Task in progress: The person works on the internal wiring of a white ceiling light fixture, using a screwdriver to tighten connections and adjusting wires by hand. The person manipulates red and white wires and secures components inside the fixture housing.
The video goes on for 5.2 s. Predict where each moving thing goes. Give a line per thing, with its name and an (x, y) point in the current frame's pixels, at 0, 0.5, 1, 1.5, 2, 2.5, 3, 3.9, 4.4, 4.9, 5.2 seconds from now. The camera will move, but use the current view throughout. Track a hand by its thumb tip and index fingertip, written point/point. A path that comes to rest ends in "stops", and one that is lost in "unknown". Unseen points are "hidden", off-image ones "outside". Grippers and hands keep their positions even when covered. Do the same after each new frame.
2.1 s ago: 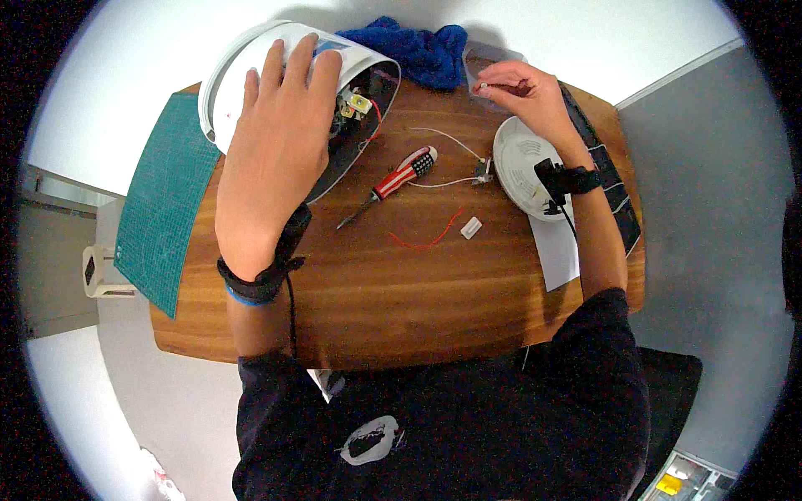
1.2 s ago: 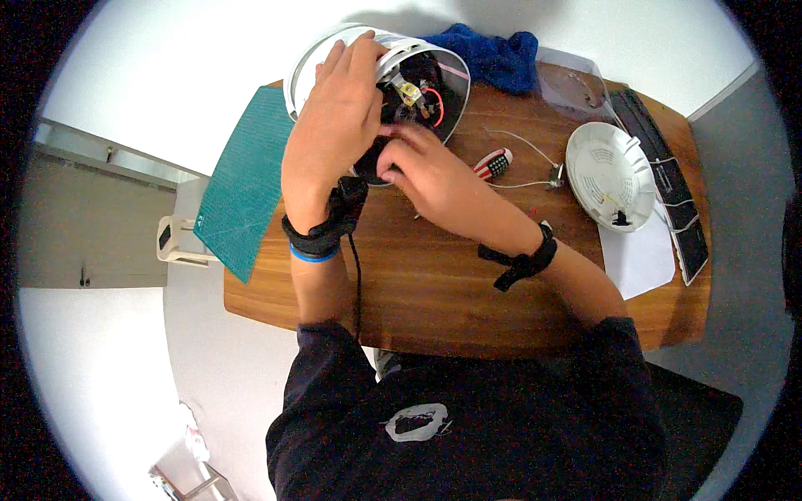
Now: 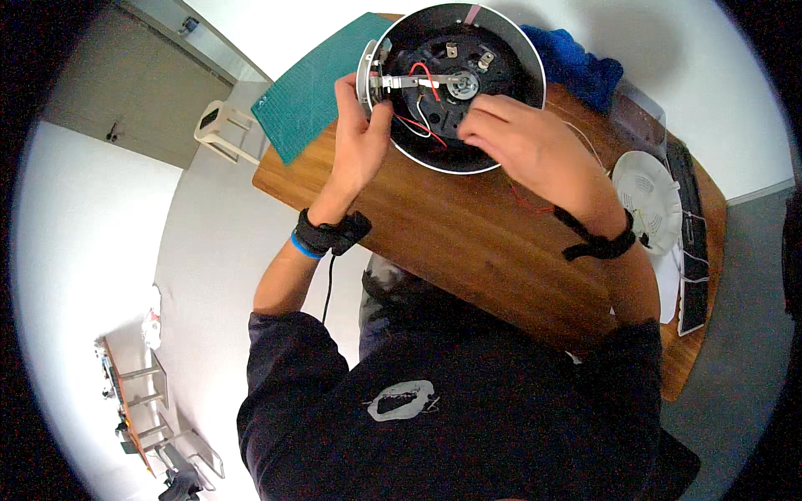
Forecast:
white round appliance housing: (456, 88) (457, 103) (450, 98) (448, 89) (454, 94) (456, 97) (456, 105) (454, 105) (454, 104) stops
metal switch lever assembly with wires: (399, 81) (395, 100) (390, 89) (393, 91) (396, 77) (397, 76) (389, 79) (387, 81) (392, 80) (399, 71) (399, 73)
left hand: (387, 100)/(370, 77) (390, 134)/(369, 94) (389, 124)/(363, 92) (389, 115)/(363, 88) (397, 126)/(358, 68) (380, 120)/(381, 74) (374, 118)/(378, 75) (383, 115)/(377, 77) (385, 114)/(378, 77) (387, 110)/(384, 70) (388, 108)/(385, 70)
right hand: (482, 142)/(474, 131) (443, 134)/(436, 120) (427, 120)/(424, 107) (423, 125)/(418, 117) (418, 105)/(419, 93) (414, 102)/(412, 97) (409, 110)/(415, 98) (406, 111)/(410, 101) (419, 119)/(414, 105) (418, 108)/(412, 99) (418, 103)/(417, 97)

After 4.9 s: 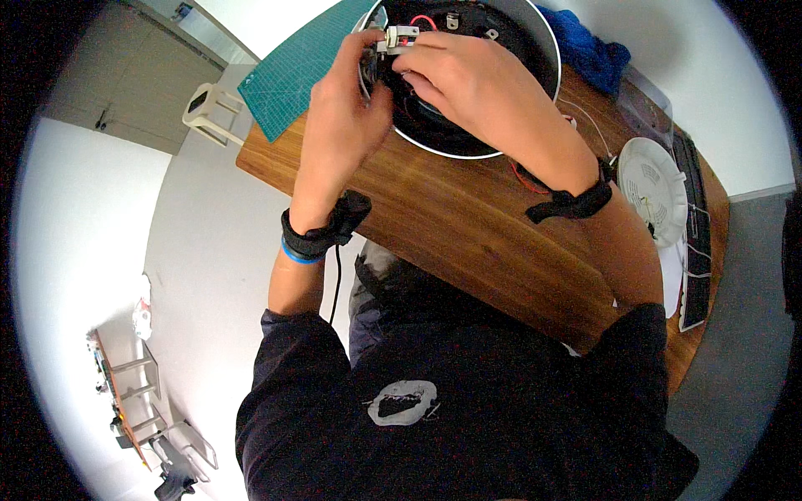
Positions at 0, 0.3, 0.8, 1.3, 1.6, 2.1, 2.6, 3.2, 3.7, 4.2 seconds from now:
white round appliance housing: (457, 68) (457, 70) (458, 69) (459, 74) (459, 72) (457, 71) (452, 67) (443, 60) (449, 64) (449, 65)
metal switch lever assembly with wires: (396, 39) (396, 40) (392, 46) (396, 45) (394, 38) (389, 34) (384, 30) (372, 27) (378, 28) (381, 28)
left hand: (381, 81)/(379, 38) (382, 79)/(380, 39) (390, 70)/(379, 40) (386, 58)/(380, 42) (387, 51)/(380, 42) (386, 48)/(374, 43) (376, 45)/(368, 43) (369, 44)/(363, 43) (374, 46)/(368, 43) (375, 47)/(372, 46)
right hand: (417, 78)/(410, 68) (417, 72)/(416, 65) (433, 57)/(434, 45) (418, 84)/(411, 69) (419, 79)/(421, 72) (413, 85)/(405, 76) (403, 64)/(411, 66) (389, 73)/(402, 71) (392, 76)/(404, 67) (395, 75)/(407, 69)

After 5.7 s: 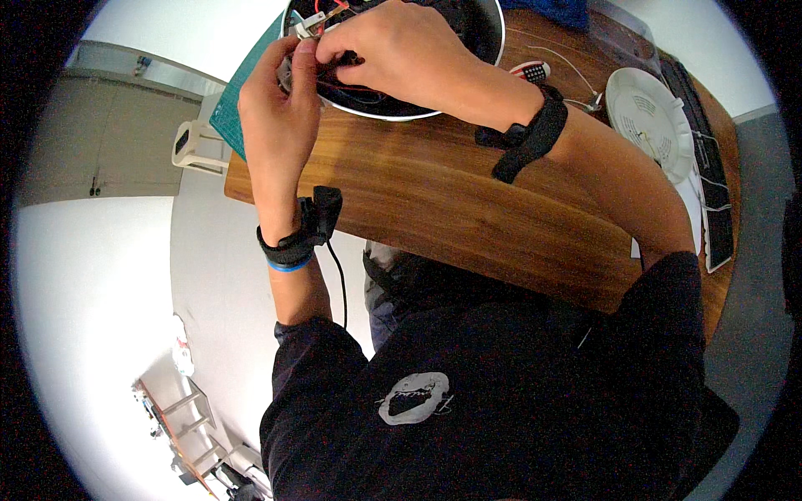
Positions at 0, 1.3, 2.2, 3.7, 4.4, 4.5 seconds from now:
metal switch lever assembly with wires: (309, 26) (310, 25) (338, 12) (305, 47) (295, 44) (295, 44)
left hand: (308, 43)/(306, 39) (310, 43)/(307, 43) (343, 65)/(324, 23) (290, 79)/(281, 46) (283, 87)/(281, 48) (286, 87)/(281, 48)
right hand: (339, 67)/(336, 58) (338, 68)/(334, 62) (345, 51)/(332, 46) (321, 58)/(331, 52) (319, 50)/(324, 45) (319, 50)/(325, 46)

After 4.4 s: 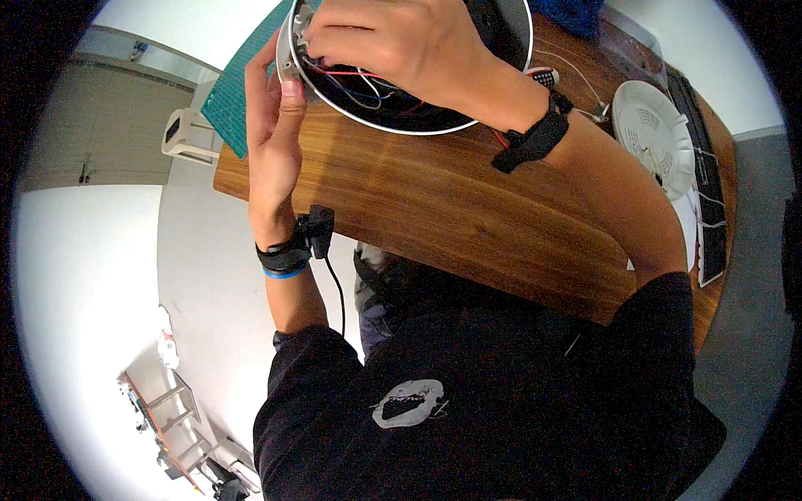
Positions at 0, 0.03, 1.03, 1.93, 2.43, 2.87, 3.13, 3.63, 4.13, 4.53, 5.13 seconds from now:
white round appliance housing: (409, 48) (409, 48) (409, 51) (420, 40) (411, 41) (419, 40) (409, 44) (414, 35) (413, 28) (417, 19) (410, 21)
metal switch lever assembly with wires: (306, 30) (306, 30) (307, 35) hidden hidden hidden hidden hidden (308, 26) (319, 9) (311, 15)
left hand: (288, 76)/(287, 34) (292, 77)/(287, 34) (326, 81)/(310, 39) (344, 76)/(318, 22) (341, 82)/(316, 28) (340, 82)/(315, 21) (334, 90)/(297, 23) (336, 77)/(308, 15) (340, 79)/(311, 11) (350, 73)/(310, 2) (340, 66)/(302, 6)
right hand: (332, 39)/(338, 34) (332, 39)/(338, 35) (329, 41)/(340, 39) (345, 24)/(345, 16) (339, 15)/(337, 12) (333, 14)/(337, 16) (317, 24)/(325, 20) (331, 14)/(336, 8) (317, 15)/outside (330, 21)/outside (326, 23)/outside

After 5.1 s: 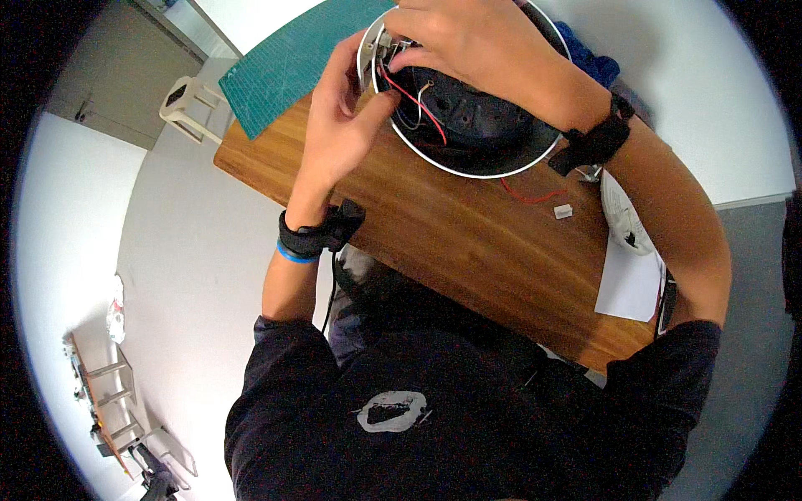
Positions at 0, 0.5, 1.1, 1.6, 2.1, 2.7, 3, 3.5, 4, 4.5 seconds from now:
white round appliance housing: (469, 81) (469, 79) (462, 80) (458, 76) (447, 72) (425, 50) (433, 41) (425, 47) (420, 38) (414, 41)
left hand: (395, 98)/(380, 31) (394, 97)/(379, 25) (385, 104)/(367, 31) (391, 101)/(366, 32) (354, 67)/(371, 38) (385, 92)/(399, 32) (412, 74)/outside (412, 78)/outside (397, 44)/outside (399, 49)/(396, 4)
right hand: (403, 59)/(401, 32) (402, 57)/(404, 31) (393, 60)/(391, 32) (387, 53)/(387, 29) (394, 68)/(389, 39) (439, 69)/(419, 33) (470, 72)/(444, 29) (469, 68)/(445, 29) (449, 40)/(423, 6) (445, 41)/(430, 10)

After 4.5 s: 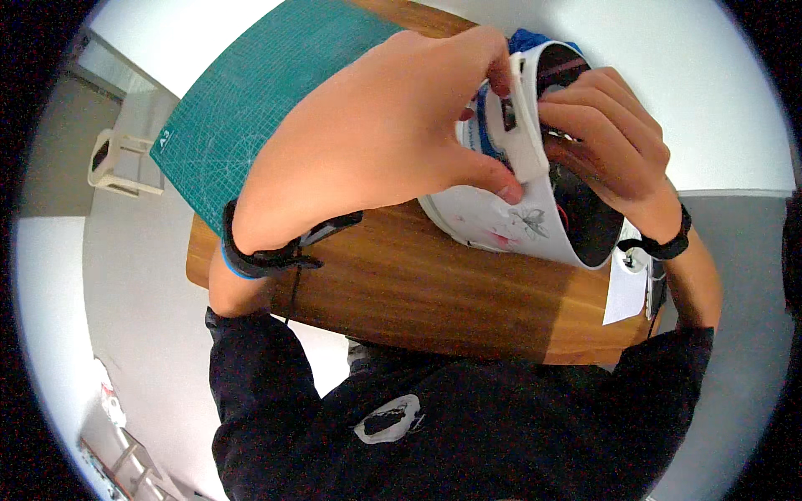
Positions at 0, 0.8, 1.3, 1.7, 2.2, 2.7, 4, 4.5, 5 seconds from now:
white round appliance housing: (520, 160) (543, 163) (531, 156) (524, 152) (517, 154) (528, 164) (541, 185) (531, 189) (535, 176)
metal switch lever assembly with wires: hidden (514, 75) (490, 62) (491, 59) (484, 68) (508, 79) (530, 98) (509, 109) (527, 108)
left hand: (510, 181)/(492, 86) (473, 99)/(498, 70) (443, 75)/(472, 49) (432, 78)/(463, 52) (424, 100)/(454, 57) (424, 114)/(458, 64) (462, 90)/(488, 61) (460, 111)/(488, 66) (472, 98)/(484, 65)
right hand: (539, 146)/(543, 113) (525, 76)/(545, 72) (511, 63)/(523, 52) (517, 61)/(528, 54) (514, 78)/(524, 58) (527, 100)/(544, 81) (562, 91)/(568, 76) (531, 99)/(543, 88) (539, 91)/(546, 88)

